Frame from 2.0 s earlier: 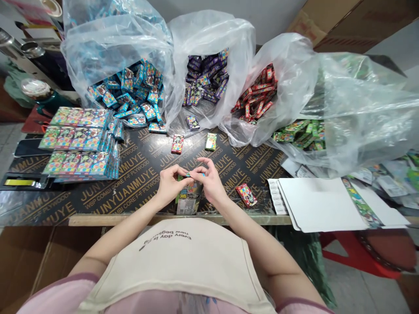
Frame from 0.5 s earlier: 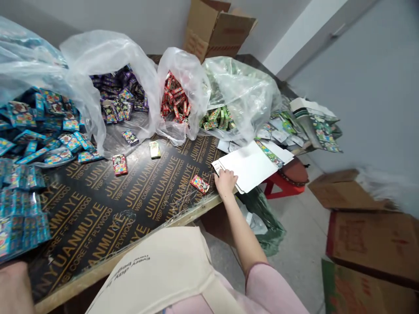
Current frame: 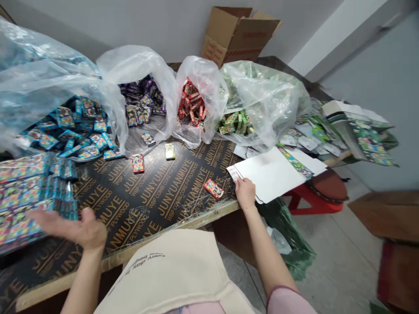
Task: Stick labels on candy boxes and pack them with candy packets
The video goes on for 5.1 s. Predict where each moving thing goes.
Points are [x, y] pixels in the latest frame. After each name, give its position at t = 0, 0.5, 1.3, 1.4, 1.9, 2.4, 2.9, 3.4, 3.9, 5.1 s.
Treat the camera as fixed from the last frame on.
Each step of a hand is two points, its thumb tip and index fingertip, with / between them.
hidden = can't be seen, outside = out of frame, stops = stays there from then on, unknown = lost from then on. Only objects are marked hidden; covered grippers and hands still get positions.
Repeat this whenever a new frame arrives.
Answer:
white label sheet: [234, 173] [166, 172] [166, 186] [168, 187] [167, 170] [159, 166] [160, 179] [166, 209] [175, 202] [174, 197]
white label sheet: hidden hidden [157, 182] [157, 183] [183, 178] [177, 168] stops
right hand: [237, 181]/[236, 184] [171, 197]/[170, 201] [188, 177]/[186, 175] [185, 180]/[184, 176] [186, 178]/[191, 167] [171, 186]/[170, 177] [174, 178]/[175, 179] [175, 185]/[180, 186] [179, 178]/[181, 177] [209, 189]/[212, 174]

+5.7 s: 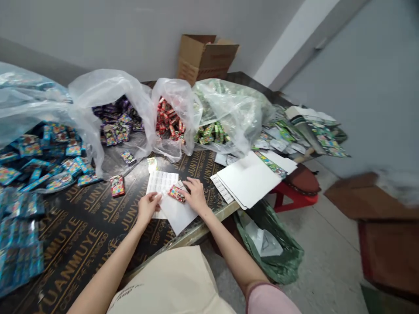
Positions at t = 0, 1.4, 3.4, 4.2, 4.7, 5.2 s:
stack of printed plastic sleeves: [226, 160] [217, 158] [192, 164] [192, 164] [192, 164] [186, 165]
left hand: [163, 196]/[159, 194] [147, 204]/[144, 196] [136, 212]/[134, 206] [133, 210]/[133, 203] [129, 212]/[129, 206] [134, 211]/[135, 206]
right hand: [183, 189]/[184, 182] [209, 164]/[204, 157] [230, 151]/[233, 148] [221, 160]/[226, 155] [224, 156]/[228, 153] [200, 163]/[193, 155]

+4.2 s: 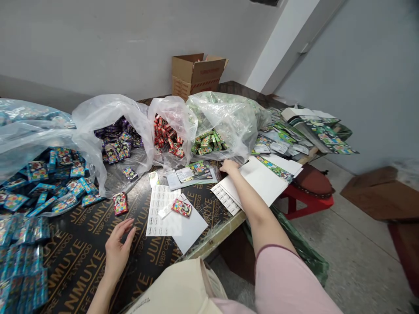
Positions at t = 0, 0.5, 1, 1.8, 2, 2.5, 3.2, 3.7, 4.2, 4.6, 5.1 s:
printed plastic sleeve: hidden hidden hidden [194, 169] [194, 171] [122, 220] [123, 238] [115, 252] [104, 243] [106, 249] [116, 263]
left hand: [134, 229]/[134, 222] [129, 232]/[130, 225] [134, 231]/[136, 225] [133, 227]/[135, 222] [131, 228]/[133, 224] [102, 215]/[137, 210] [120, 253]/[132, 231] [110, 241]/[121, 232] [86, 252]/[114, 237] [106, 258]/[124, 234] [115, 257]/[123, 236]
right hand: [221, 169]/[226, 163] [223, 165]/[227, 162] [199, 174]/[192, 166] [183, 176]/[181, 176] [183, 174]/[182, 178] [134, 256]/[123, 258] [122, 243]/[128, 228] [117, 229]/[119, 218] [114, 219]/[124, 217] [106, 233]/[112, 219] [106, 237]/[105, 229]

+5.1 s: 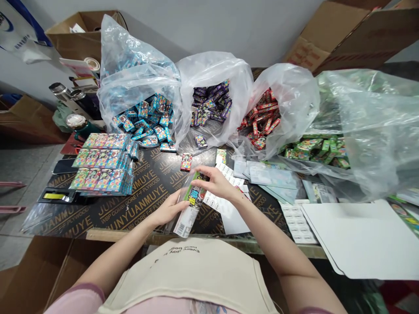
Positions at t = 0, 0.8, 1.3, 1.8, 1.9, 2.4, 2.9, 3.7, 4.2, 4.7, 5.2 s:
printed plastic sleeve: [190, 206] [182, 187] [189, 190] [189, 191] [189, 190] [189, 188] [188, 192] [191, 194] [192, 208] stops
left hand: [190, 201]/[195, 190] [180, 184]/[177, 191] [181, 191]/[186, 199] [185, 194]/[186, 194] [184, 194]/[185, 193] [183, 192]/[184, 191] [181, 191]/[178, 194] [185, 196]/[184, 192] [189, 195]/[187, 191] [187, 186]/[189, 181] [192, 188]/[191, 186]
right hand: [191, 183]/[189, 176] [189, 190]/[189, 186] [191, 194]/[193, 184] [192, 193]/[193, 188] [192, 191]/[193, 189] [191, 188]/[194, 190] [192, 187]/[194, 194] [192, 203]/[192, 199] [198, 192]/[200, 189] [201, 186]/[199, 184] [200, 187]/[200, 186]

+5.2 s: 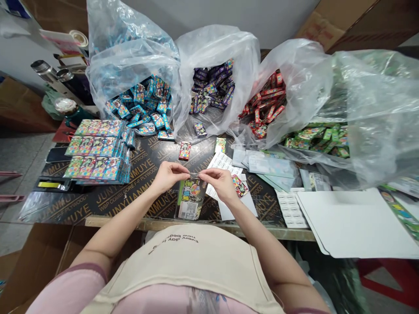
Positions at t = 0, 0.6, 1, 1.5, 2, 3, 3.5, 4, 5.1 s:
printed plastic sleeve: [191, 198] [190, 197] [193, 199] [190, 197] [154, 182] [162, 186] [162, 182] [164, 181] [156, 182]
blue candy box: [166, 136] [166, 136] [166, 136] [166, 136] [164, 135] [190, 179] [190, 183] hidden hidden
purple candy box: [200, 130] [200, 130] [200, 130] [200, 130] [200, 130] [200, 130] [200, 130] [200, 130] [185, 173]
left hand: [191, 176]/[190, 174] [188, 178]/[189, 178] [194, 178]/[195, 179] [185, 178]/[189, 178] [128, 179]/[127, 177] [175, 198]/[178, 174] [173, 194]/[175, 165] [174, 193]/[174, 163] [182, 171]/[180, 175]
right hand: [199, 175]/[199, 174] [203, 178]/[202, 175] [208, 176]/[207, 178] [202, 181]/[201, 177] [168, 141]/[166, 133] [188, 189]/[191, 169] [188, 195]/[190, 174] [186, 186]/[187, 163] [186, 186]/[185, 157]

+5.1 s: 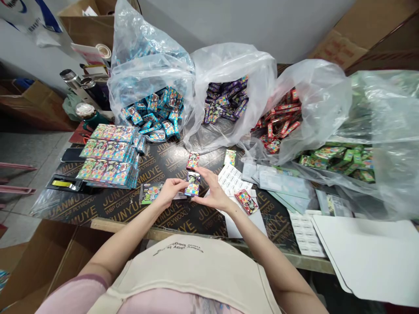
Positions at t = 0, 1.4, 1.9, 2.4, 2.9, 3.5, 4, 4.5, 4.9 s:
printed plastic sleeve: [164, 193] [165, 191] [168, 192] [167, 194] [167, 194] [173, 193] [171, 195] [165, 194] [169, 192]
red candy box: [192, 161] [192, 161] [192, 161] [188, 165] [202, 183] [196, 192] hidden hidden hidden
green candy box: [230, 158] [230, 158] [230, 158] [230, 158] [230, 158] [230, 158] [228, 155] [191, 186] [201, 187]
left hand: [190, 183]/[188, 186] [176, 201]/[181, 174] [178, 200]/[180, 172] [185, 185]/[182, 176] [192, 196]/[190, 182] [181, 204]/[184, 173] [180, 202]/[185, 178] [193, 180]/[193, 186] [178, 206]/[183, 177]
right hand: [193, 198]/[194, 168] [194, 200]/[195, 179] [191, 193]/[193, 173] [185, 174]/[190, 147] [202, 193]/[203, 172] [193, 206]/[199, 178] [224, 156]/[234, 145] [191, 202]/[191, 172] [200, 196]/[198, 176]

